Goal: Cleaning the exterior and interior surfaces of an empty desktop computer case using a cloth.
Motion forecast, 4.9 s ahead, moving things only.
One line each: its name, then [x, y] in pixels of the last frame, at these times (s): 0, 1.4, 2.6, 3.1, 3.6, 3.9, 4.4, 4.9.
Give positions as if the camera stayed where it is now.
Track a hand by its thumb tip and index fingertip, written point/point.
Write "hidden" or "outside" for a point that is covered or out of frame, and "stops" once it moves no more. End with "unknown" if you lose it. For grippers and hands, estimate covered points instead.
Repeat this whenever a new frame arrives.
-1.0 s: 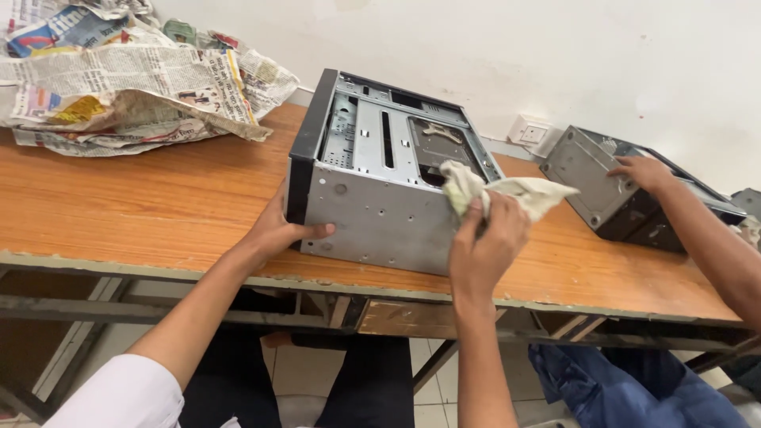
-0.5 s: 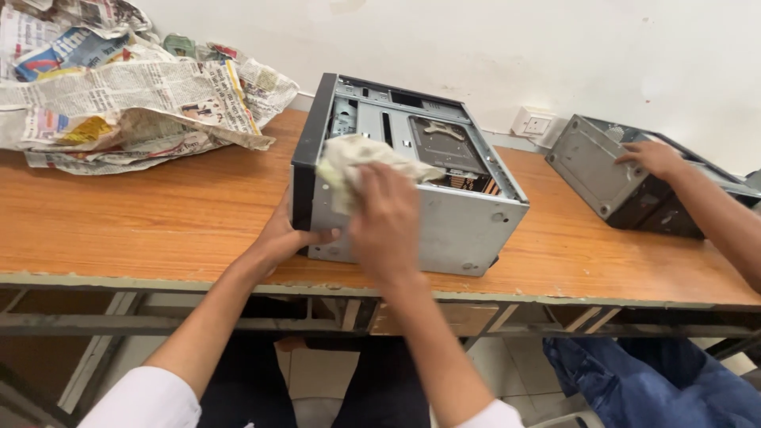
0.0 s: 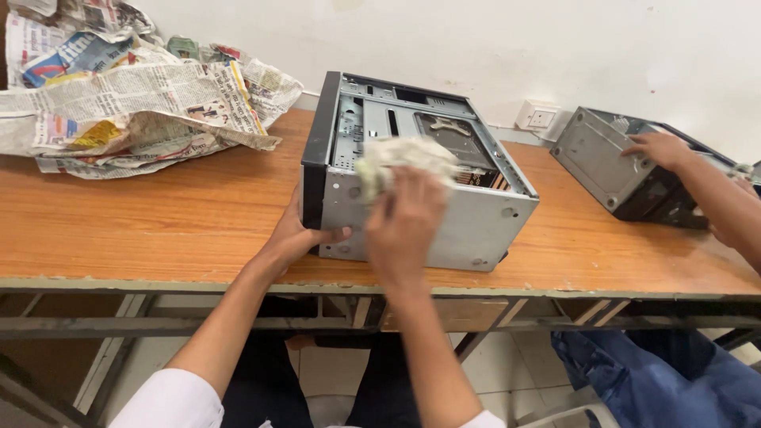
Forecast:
crumpled pale cleaning cloth: [402, 163] [392, 144] [373, 140] [366, 112] [360, 128] [357, 142] [315, 128] [308, 147]
right hand: [385, 196]/[395, 170] [375, 153]/[386, 146] [377, 152]/[382, 156] [372, 123]/[384, 129] [378, 141]/[376, 138] [359, 158]/[360, 153] [312, 136]/[314, 126] [317, 167]/[309, 148]

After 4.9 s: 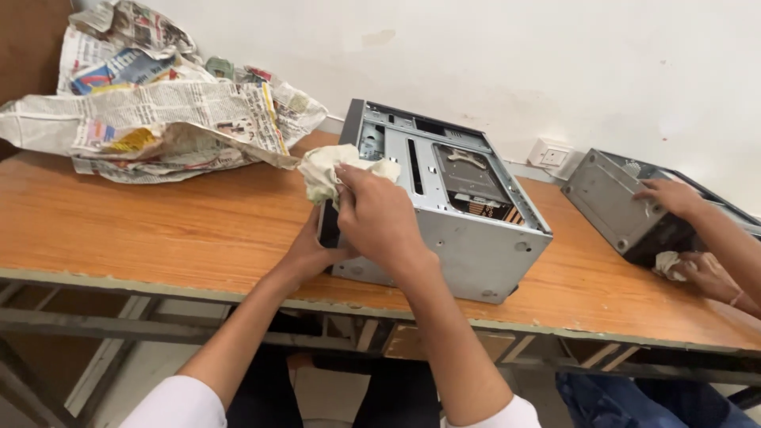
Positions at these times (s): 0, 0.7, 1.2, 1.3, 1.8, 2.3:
crumpled pale cleaning cloth: [338, 170] [348, 171] [437, 194] [436, 192] [406, 167] [403, 139]
right hand: [344, 189]/[337, 170] [366, 201]/[355, 170] [451, 219]/[448, 201] [449, 216]/[447, 200] [418, 175]/[425, 182] [415, 148]/[413, 142]

